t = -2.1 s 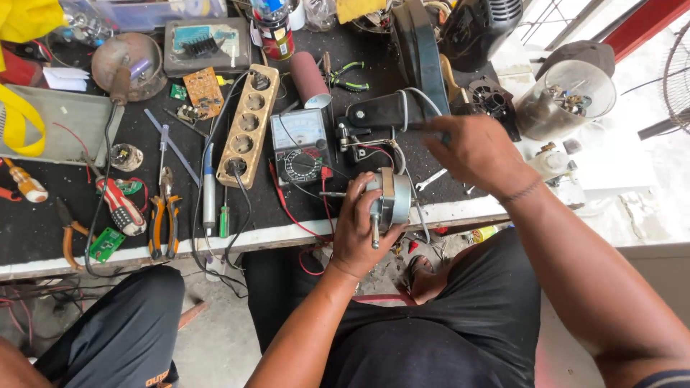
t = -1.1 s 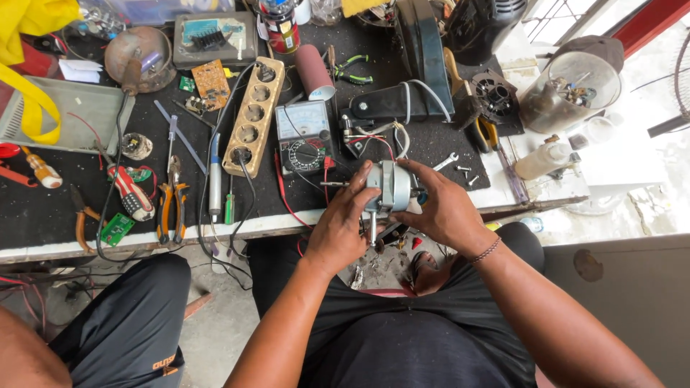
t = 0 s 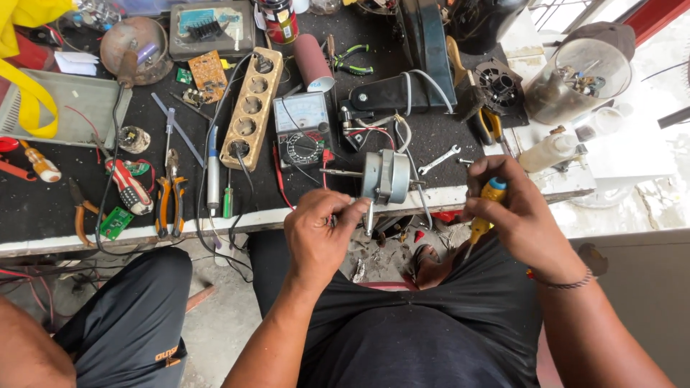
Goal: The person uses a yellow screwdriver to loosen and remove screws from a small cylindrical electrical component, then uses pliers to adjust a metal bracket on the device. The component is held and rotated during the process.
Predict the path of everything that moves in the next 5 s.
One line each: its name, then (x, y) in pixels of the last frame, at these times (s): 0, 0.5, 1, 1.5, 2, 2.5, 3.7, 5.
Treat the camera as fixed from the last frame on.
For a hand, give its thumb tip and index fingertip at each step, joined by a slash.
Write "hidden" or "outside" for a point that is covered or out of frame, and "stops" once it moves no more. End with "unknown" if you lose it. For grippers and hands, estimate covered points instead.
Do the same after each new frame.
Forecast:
yellow screwdriver: (482, 220) (515, 210) (464, 196) (451, 191) (452, 186) (452, 185) (451, 178) (453, 174)
left hand: (370, 203)/(356, 214) (419, 201)/(385, 146) (410, 206)/(384, 155) (407, 201)/(387, 152) (405, 201)/(388, 155) (405, 202)/(390, 156) (382, 170)/(388, 149) (380, 155)/(383, 154)
right hand: (468, 204)/(470, 172) (544, 188)/(542, 186) (473, 214)/(475, 191) (453, 205)/(454, 186) (464, 192)/(450, 187) (449, 197)/(445, 176) (454, 187)/(458, 163) (467, 174)/(460, 175)

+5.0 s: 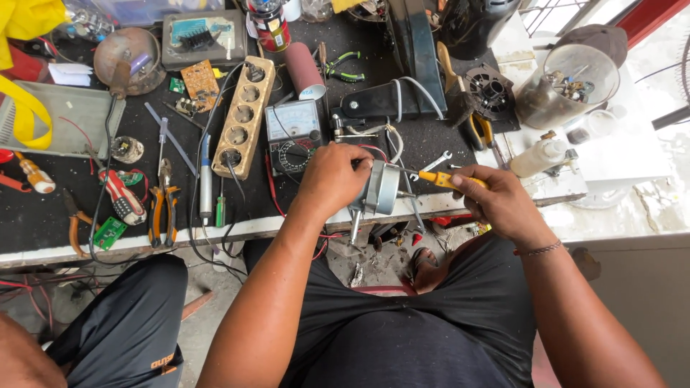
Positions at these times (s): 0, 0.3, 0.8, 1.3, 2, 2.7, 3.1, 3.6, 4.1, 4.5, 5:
yellow screwdriver: (442, 179) (443, 179) (441, 180) (441, 178) (440, 179) (438, 178) (436, 180) (438, 182) (452, 168) (414, 159) (423, 152)
right hand: (456, 179)/(450, 180) (452, 190)/(452, 177) (444, 190)/(447, 173) (446, 185)/(446, 172) (447, 185)/(444, 169) (450, 187)/(448, 173) (447, 179)/(441, 176) (449, 184)/(445, 177) (446, 190)/(441, 167) (391, 169)/(391, 163) (401, 168)/(401, 162)

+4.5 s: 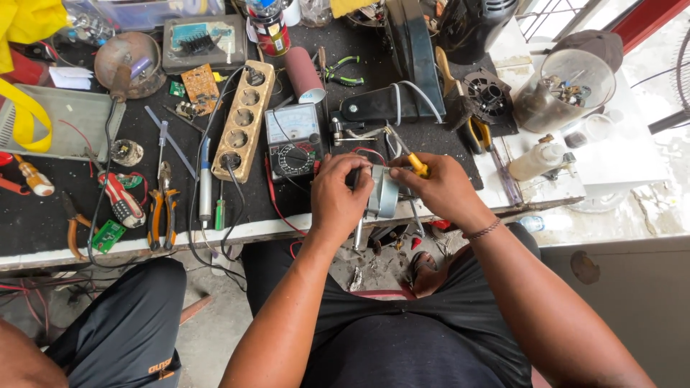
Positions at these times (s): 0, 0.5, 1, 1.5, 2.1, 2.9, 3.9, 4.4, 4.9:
yellow screwdriver: (415, 163) (424, 156) (448, 177) (443, 191) (448, 207) (462, 199) (467, 202) (465, 204) (490, 166)
long silver screw: hidden (394, 167) (405, 177) (406, 182) (408, 191) (418, 203) (424, 203) (420, 205) hidden
left hand: (368, 170)/(369, 165) (368, 170)/(368, 164) (388, 181)/(393, 171) (397, 187)/(402, 178) (399, 195)/(404, 186) (417, 204)/(404, 169) (426, 206)/(418, 179) (415, 205)/(430, 191) (394, 200)/(392, 164)
right hand: (392, 173)/(392, 167) (402, 172)/(402, 166) (416, 180)/(417, 173) (416, 186)/(422, 180) (419, 198)/(423, 192) (428, 202)/(421, 208) (433, 204)/(424, 212) (433, 207)/(426, 212) (475, 173)/(478, 165)

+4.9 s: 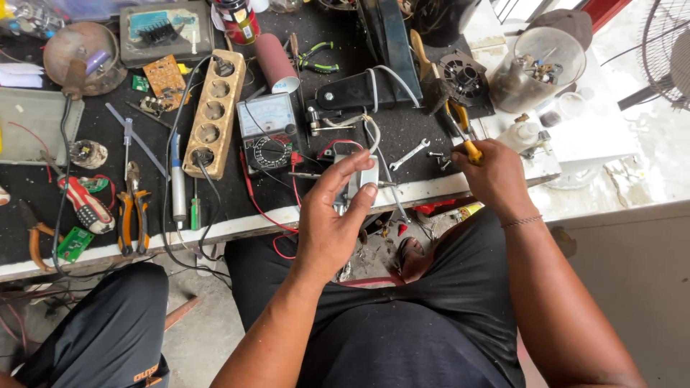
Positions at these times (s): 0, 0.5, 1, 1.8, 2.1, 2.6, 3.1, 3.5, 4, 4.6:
yellow screwdriver: (470, 149) (457, 141) (440, 179) (478, 171) (496, 184) (483, 190) (476, 206) (484, 221) (455, 222) (413, 232)
left hand: (373, 187)/(369, 151) (378, 187)/(374, 156) (379, 176)/(353, 131) (353, 180)/(330, 143) (339, 183)/(323, 158) (335, 184)/(321, 162) (335, 183)/(322, 160) (340, 183)/(326, 162) (335, 194)/(325, 170) (357, 207)/(343, 193)
right hand: (456, 157)/(458, 149) (445, 150)/(452, 142) (404, 202)/(416, 178) (439, 180)/(453, 168) (464, 183)/(479, 184) (446, 187)/(469, 191) (457, 188)/(465, 205) (462, 206)/(476, 218) (446, 239)/(449, 214) (406, 243)/(405, 215)

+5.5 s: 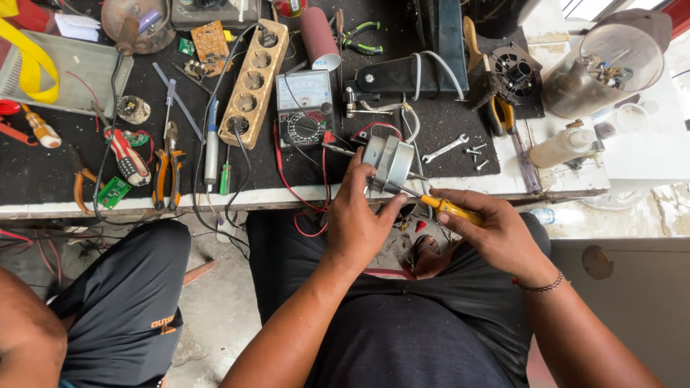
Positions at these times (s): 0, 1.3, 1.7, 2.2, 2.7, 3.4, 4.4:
yellow screwdriver: (443, 206) (440, 207) (443, 202) (448, 188) (448, 188) (447, 182) (450, 187)
left hand: (402, 197)/(374, 173) (403, 208)/(386, 131) (381, 204)/(402, 137) (389, 197)/(417, 141) (391, 196)/(418, 141) (390, 193)/(414, 139) (369, 171)/(378, 161)
right hand: (437, 216)/(429, 192) (434, 221)/(428, 197) (446, 216)/(431, 194) (441, 202)/(429, 180) (442, 206)/(431, 179) (441, 192)/(438, 175) (439, 197)/(439, 174)

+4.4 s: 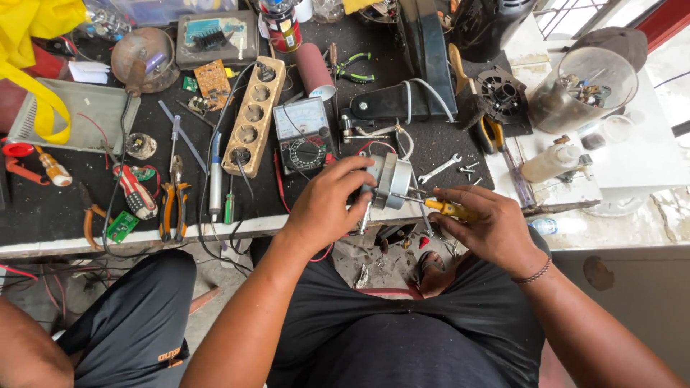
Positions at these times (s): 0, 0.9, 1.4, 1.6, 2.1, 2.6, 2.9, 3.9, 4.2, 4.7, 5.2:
right hand: (435, 217)/(433, 195) (464, 202)/(447, 212) (464, 207)/(451, 201) (457, 219)/(452, 203) (460, 226)/(455, 208) (459, 216)/(451, 209) (455, 224)/(453, 207) (454, 226)/(450, 209) (446, 222)/(442, 203) (458, 214)/(443, 209) (457, 211)/(440, 212)

